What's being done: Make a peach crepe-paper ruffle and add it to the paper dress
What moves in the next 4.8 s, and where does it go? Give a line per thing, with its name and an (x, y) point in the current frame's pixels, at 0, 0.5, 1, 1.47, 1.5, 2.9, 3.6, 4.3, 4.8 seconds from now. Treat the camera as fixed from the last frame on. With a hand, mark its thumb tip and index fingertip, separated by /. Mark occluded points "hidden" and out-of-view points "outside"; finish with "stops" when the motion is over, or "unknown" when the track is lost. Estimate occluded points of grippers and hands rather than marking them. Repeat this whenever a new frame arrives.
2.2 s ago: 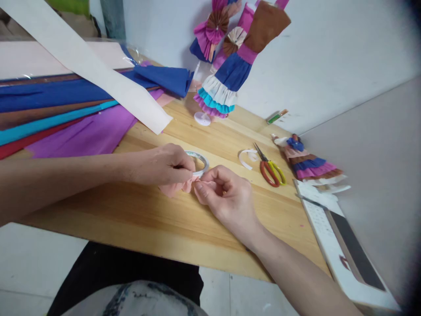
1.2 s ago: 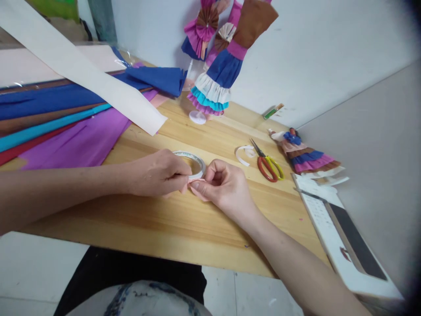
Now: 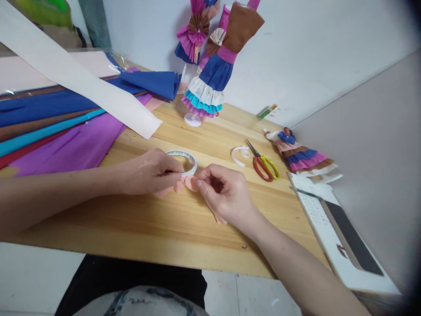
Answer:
left hand: (178, 177)/(175, 192) (178, 176)/(175, 193) (177, 175)/(175, 190) (179, 174)/(170, 189) (180, 174)/(169, 189) (180, 177)/(178, 192) (181, 173)/(178, 190) stops
right hand: (195, 180)/(199, 189) (210, 179)/(204, 184) (196, 178)/(202, 188) (191, 177)/(199, 185) (190, 177)/(198, 186) (195, 176)/(208, 187) (200, 175)/(209, 183) (204, 174)/(204, 176) (206, 174)/(209, 175)

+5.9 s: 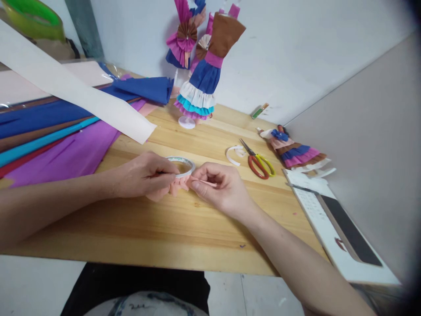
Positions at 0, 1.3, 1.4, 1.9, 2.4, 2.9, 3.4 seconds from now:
peach crepe-paper ruffle: (178, 185) (181, 195) (180, 195) (176, 199) (195, 156) (188, 162) (186, 161)
white tape roll: (180, 167) (181, 173) (181, 175) (175, 176) hidden hidden hidden
left hand: (176, 179)/(171, 193) (176, 183)/(182, 189) (177, 184)/(186, 187) (176, 190)/(190, 172) (169, 147)/(173, 151) (193, 176)/(178, 192) (191, 165)/(177, 177)
right hand: (189, 183)/(194, 188) (184, 191)/(188, 191) (184, 192)/(189, 192) (190, 192)/(190, 190) (208, 162)/(205, 161) (201, 166)/(201, 164) (198, 164)/(198, 166)

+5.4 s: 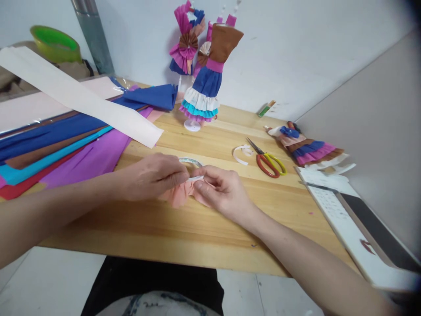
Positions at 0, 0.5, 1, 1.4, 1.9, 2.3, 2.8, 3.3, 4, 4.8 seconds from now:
peach crepe-paper ruffle: (184, 191) (176, 199) (176, 194) (178, 194) (179, 193) (179, 196) (183, 196) (180, 194) (180, 194) (182, 197)
left hand: (189, 178)/(181, 193) (190, 188)/(177, 199) (187, 182)/(179, 197) (188, 181)/(181, 197) (189, 180)/(176, 196) (190, 183)/(175, 198) stops
right hand: (194, 183)/(191, 184) (194, 185)/(188, 173) (199, 181)/(201, 182) (200, 183)/(198, 191) (196, 183)/(200, 188) (197, 181)/(206, 187) (202, 175)/(209, 180) (199, 183)/(203, 184) (197, 184)/(201, 184) (194, 184)/(207, 182)

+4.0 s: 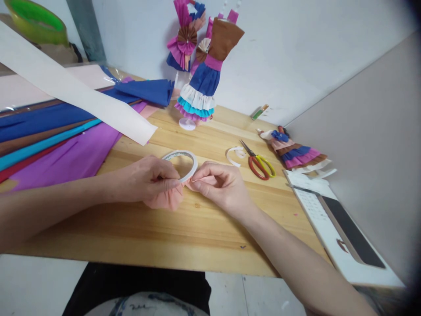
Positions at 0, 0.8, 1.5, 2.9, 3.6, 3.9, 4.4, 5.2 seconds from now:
peach crepe-paper ruffle: (171, 196) (173, 199) (177, 187) (177, 190) (176, 189) (176, 189) (176, 190) (176, 193)
left hand: (180, 182)/(170, 196) (182, 185)/(168, 200) (181, 177)/(170, 191) (179, 182)/(160, 189) stops
right hand: (189, 186)/(194, 185) (187, 185)/(199, 183) (200, 177)/(191, 177) (198, 176)/(201, 164) (198, 167)/(199, 158) (196, 173)/(204, 174) (195, 173)/(203, 180) (191, 174)/(201, 182)

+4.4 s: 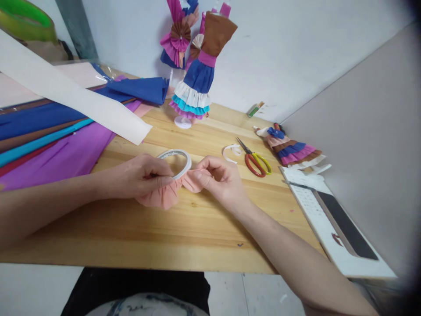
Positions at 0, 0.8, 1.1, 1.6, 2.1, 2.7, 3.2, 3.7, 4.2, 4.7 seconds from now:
peach crepe-paper ruffle: (171, 190) (171, 193) (170, 198) (173, 196) (171, 193) (169, 194) (170, 197) (176, 200) (173, 182) (172, 180)
left hand: (174, 179)/(155, 189) (176, 183)/(153, 190) (177, 187)/(153, 193) (176, 185)/(157, 195) (174, 184)/(157, 193) (174, 182)/(159, 193) (175, 185)/(152, 192) (180, 191)/(152, 195) (173, 173)/(178, 182) unknown
right hand: (190, 173)/(199, 179) (186, 173)/(196, 181) (184, 175)/(197, 182) (194, 169)/(198, 177) (192, 173)/(198, 176) (191, 175)/(194, 178) (188, 178)/(196, 179) (196, 175)/(196, 184) (199, 170)/(197, 175) (193, 172)/(190, 177)

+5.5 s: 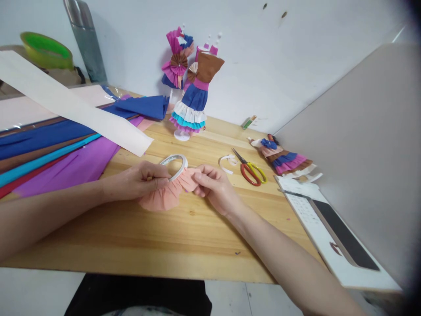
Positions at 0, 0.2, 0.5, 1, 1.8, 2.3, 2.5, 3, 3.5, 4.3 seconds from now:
left hand: (172, 181)/(151, 187) (172, 182)/(152, 189) (172, 182)/(153, 189) (173, 180)/(160, 191) (170, 177)/(157, 188) (170, 177)/(159, 189) (170, 176)/(161, 189) (170, 179)/(157, 190) (170, 176)/(158, 188) (170, 177)/(152, 184)
right hand: (193, 173)/(195, 178) (191, 178)/(195, 180) (193, 180)/(194, 181) (187, 181)/(188, 187) (194, 172)/(193, 180) (195, 174)/(195, 180) (194, 174)/(194, 183) (194, 175)/(195, 181) (197, 173)/(195, 182) (186, 186)/(186, 192)

